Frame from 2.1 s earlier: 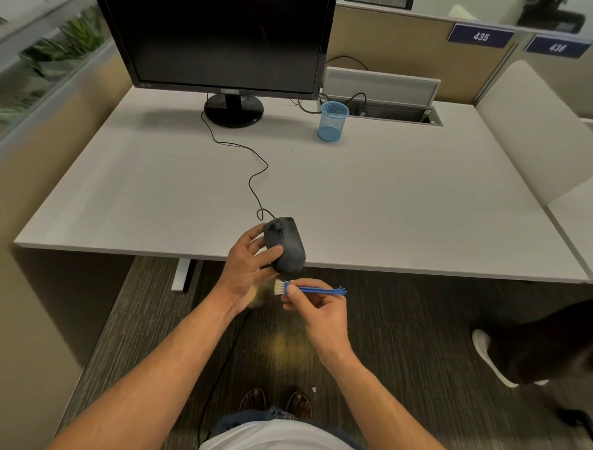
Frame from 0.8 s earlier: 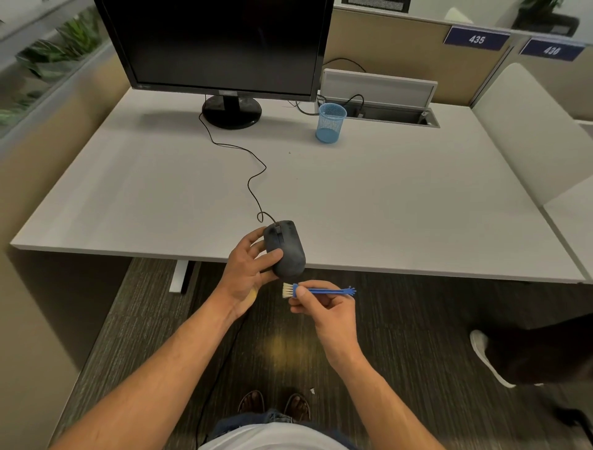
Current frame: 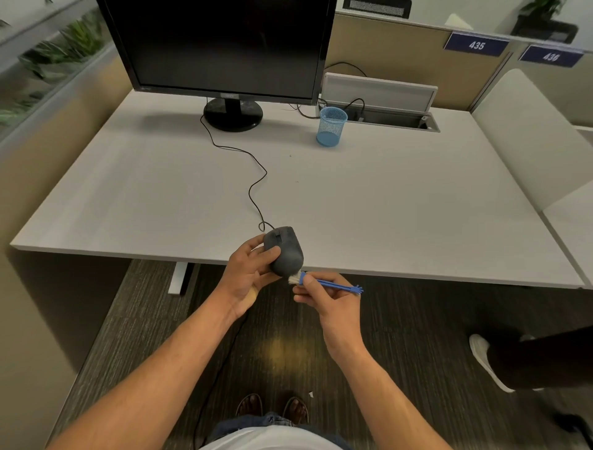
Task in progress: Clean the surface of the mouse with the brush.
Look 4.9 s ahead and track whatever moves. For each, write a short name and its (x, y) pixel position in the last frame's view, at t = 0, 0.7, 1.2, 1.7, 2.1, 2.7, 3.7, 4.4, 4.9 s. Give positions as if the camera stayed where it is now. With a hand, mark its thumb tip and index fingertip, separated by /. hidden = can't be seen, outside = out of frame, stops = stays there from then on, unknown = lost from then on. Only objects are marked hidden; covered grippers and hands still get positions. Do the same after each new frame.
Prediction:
dark grey wired mouse: (284, 251) (285, 253) (287, 254) (287, 256) (295, 270) (293, 269) (287, 260) (291, 267) (289, 274)
small blue brush: (325, 283) (340, 276) (310, 292) (342, 278) (352, 250) (341, 263) (322, 290) (352, 261) (342, 254)
left hand: (278, 249)/(276, 236) (281, 252)/(276, 236) (282, 253)/(278, 238) (284, 255)/(277, 237) (289, 270)/(291, 245) (287, 269)/(289, 245) (282, 259)/(279, 240) (284, 268)/(286, 245) (282, 273)/(287, 248)
right hand: (307, 277)/(305, 272) (324, 269)/(323, 263) (291, 286)/(291, 280) (325, 272)/(322, 270) (337, 243)/(330, 245) (326, 261)/(318, 264) (308, 286)/(299, 286) (337, 254)/(330, 255) (327, 250)/(320, 253)

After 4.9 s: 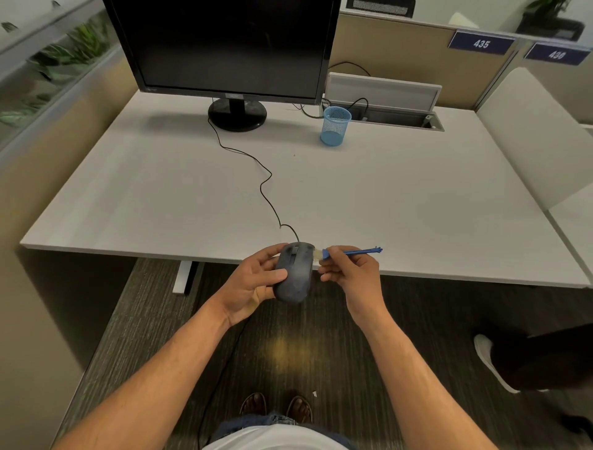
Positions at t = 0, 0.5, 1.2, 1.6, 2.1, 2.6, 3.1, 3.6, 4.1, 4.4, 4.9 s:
dark grey wired mouse: (295, 272) (290, 267) (291, 270) (292, 269) (289, 262) (297, 274) (295, 274) (291, 264) (290, 261) (289, 260) (296, 270)
small blue brush: (347, 252) (338, 281) (352, 269) (343, 264) (334, 300) (354, 254) (342, 280) (332, 294) (315, 296) (316, 299) (358, 253)
left hand: (287, 271)/(292, 247) (283, 266)/(286, 243) (286, 268)/(288, 246) (285, 269)/(289, 245) (283, 262)/(285, 241) (291, 276)/(293, 247) (287, 277)/(289, 249) (286, 267)/(284, 242) (286, 262)/(282, 240) (285, 262)/(281, 239) (287, 271)/(290, 245)
right hand: (332, 249)/(325, 251) (322, 277)/(312, 279) (335, 265)/(331, 260) (325, 260)/(323, 250) (318, 298)/(311, 287) (338, 248)/(335, 246) (328, 276)/(318, 278) (319, 290)/(310, 290) (300, 292)/(294, 291) (301, 297)/(295, 295) (344, 246)/(336, 249)

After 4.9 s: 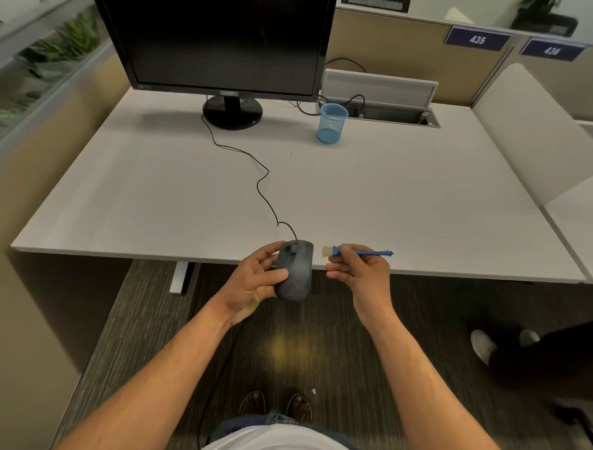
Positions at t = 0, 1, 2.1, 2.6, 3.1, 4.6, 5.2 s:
dark grey wired mouse: (295, 270) (287, 262) (286, 256) (292, 271) (289, 273) (294, 297) (292, 296)
small blue brush: (358, 252) (331, 277) (322, 288) (347, 242) (336, 273) (335, 249) (342, 258)
left hand: (286, 272)/(289, 245) (280, 263)/(280, 240) (283, 258)/(276, 237) (286, 272)/(288, 246) (285, 276)/(284, 247) (296, 304)/(290, 266) (293, 301)/(285, 264)
right hand: (343, 246)/(335, 248) (317, 275)/(307, 277) (307, 287)/(300, 286) (332, 236)/(324, 240) (321, 274)/(312, 278) (318, 249)/(316, 253) (326, 257)/(323, 261)

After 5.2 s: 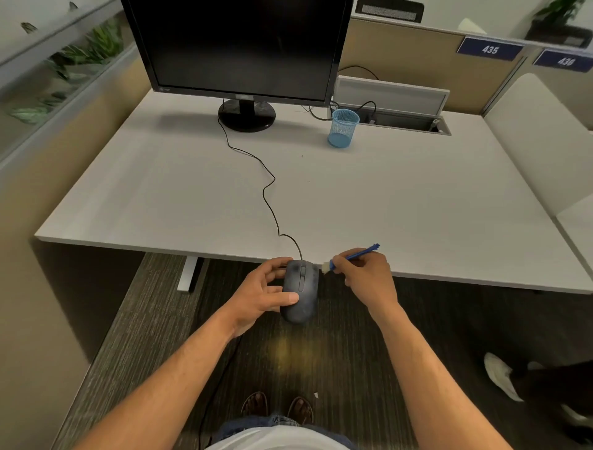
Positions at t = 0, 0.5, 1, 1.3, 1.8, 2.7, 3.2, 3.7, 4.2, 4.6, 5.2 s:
dark grey wired mouse: (300, 291) (299, 283) (302, 281) (296, 278) (301, 279) (297, 277) (295, 273) (291, 260) stops
small blue brush: (350, 257) (331, 265) (342, 261) (327, 285) (355, 254) (348, 258) (339, 273) (322, 288) (341, 275) (318, 292) (346, 280)
left hand: (301, 296)/(294, 261) (302, 289)/(291, 254) (302, 287)/(294, 252) (296, 282)/(287, 251) (296, 279)/(298, 255) (294, 274)/(297, 254) (288, 271)/(291, 252) (285, 257)/(284, 242) stops
right hand: (335, 256)/(332, 259) (314, 267)/(311, 272) (325, 260)/(321, 265) (311, 288)/(309, 291) (341, 249)/(336, 251) (334, 255)/(328, 256) (324, 271)/(315, 276) (308, 287)/(301, 286) (329, 273)/(321, 272) (303, 289)/(298, 286) (335, 275)/(328, 270)

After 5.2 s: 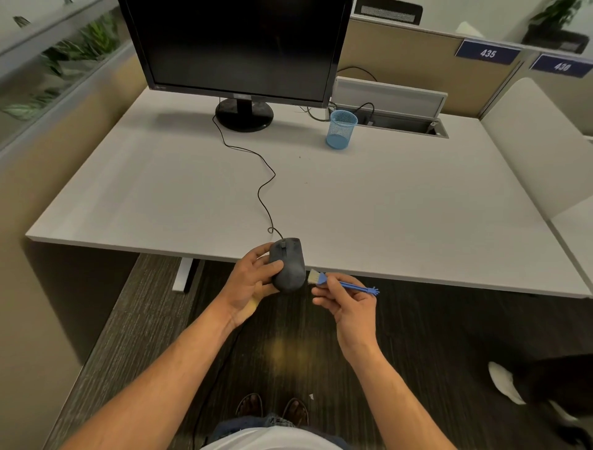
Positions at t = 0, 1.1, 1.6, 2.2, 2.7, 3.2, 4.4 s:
dark grey wired mouse: (287, 264) (290, 274) (287, 266) (289, 271) (297, 280) (302, 290) (302, 291)
small blue brush: (343, 284) (343, 253) (337, 289) (329, 293) (326, 280) (317, 280) (310, 275)
left hand: (282, 262)/(279, 245) (284, 270)/(290, 252) (281, 265)/(284, 248) (286, 272)/(282, 249) (298, 286)/(290, 250) (305, 301)/(298, 258) (303, 283)/(298, 275)
right hand: (332, 278)/(325, 274) (327, 249)/(325, 243) (318, 288)/(313, 276) (312, 296)/(312, 287) (320, 279)/(310, 278) (313, 278)/(302, 278) (303, 294)/(308, 268)

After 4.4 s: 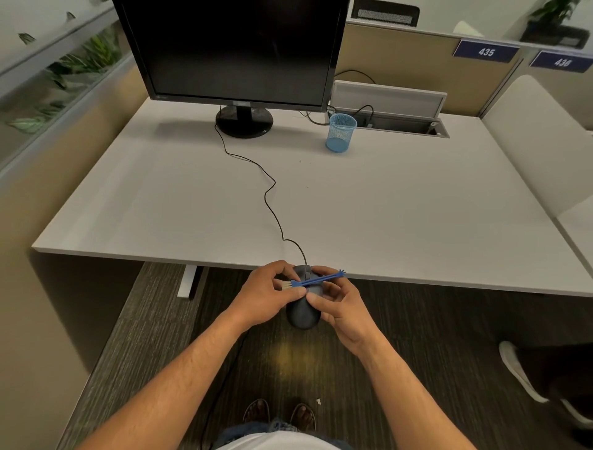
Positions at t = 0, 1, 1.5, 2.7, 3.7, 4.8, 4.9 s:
dark grey wired mouse: (304, 297) (303, 301) (304, 302) (303, 310) (298, 314) (312, 289) (315, 285)
small blue brush: (312, 280) (304, 278) (300, 264) (289, 253) (283, 252) (274, 262) (275, 262)
left hand: (305, 288)/(300, 281) (296, 283)/(295, 282) (293, 275)/(295, 274) (291, 263)/(292, 263) (290, 261)/(289, 263) (288, 266)/(291, 266) (290, 269)/(293, 268)
right hand: (305, 300)/(310, 273) (301, 318)/(308, 277) (306, 306)/(309, 274) (305, 316)/(306, 282) (300, 321)/(300, 285) (317, 293)/(319, 263) (320, 290)/(322, 260)

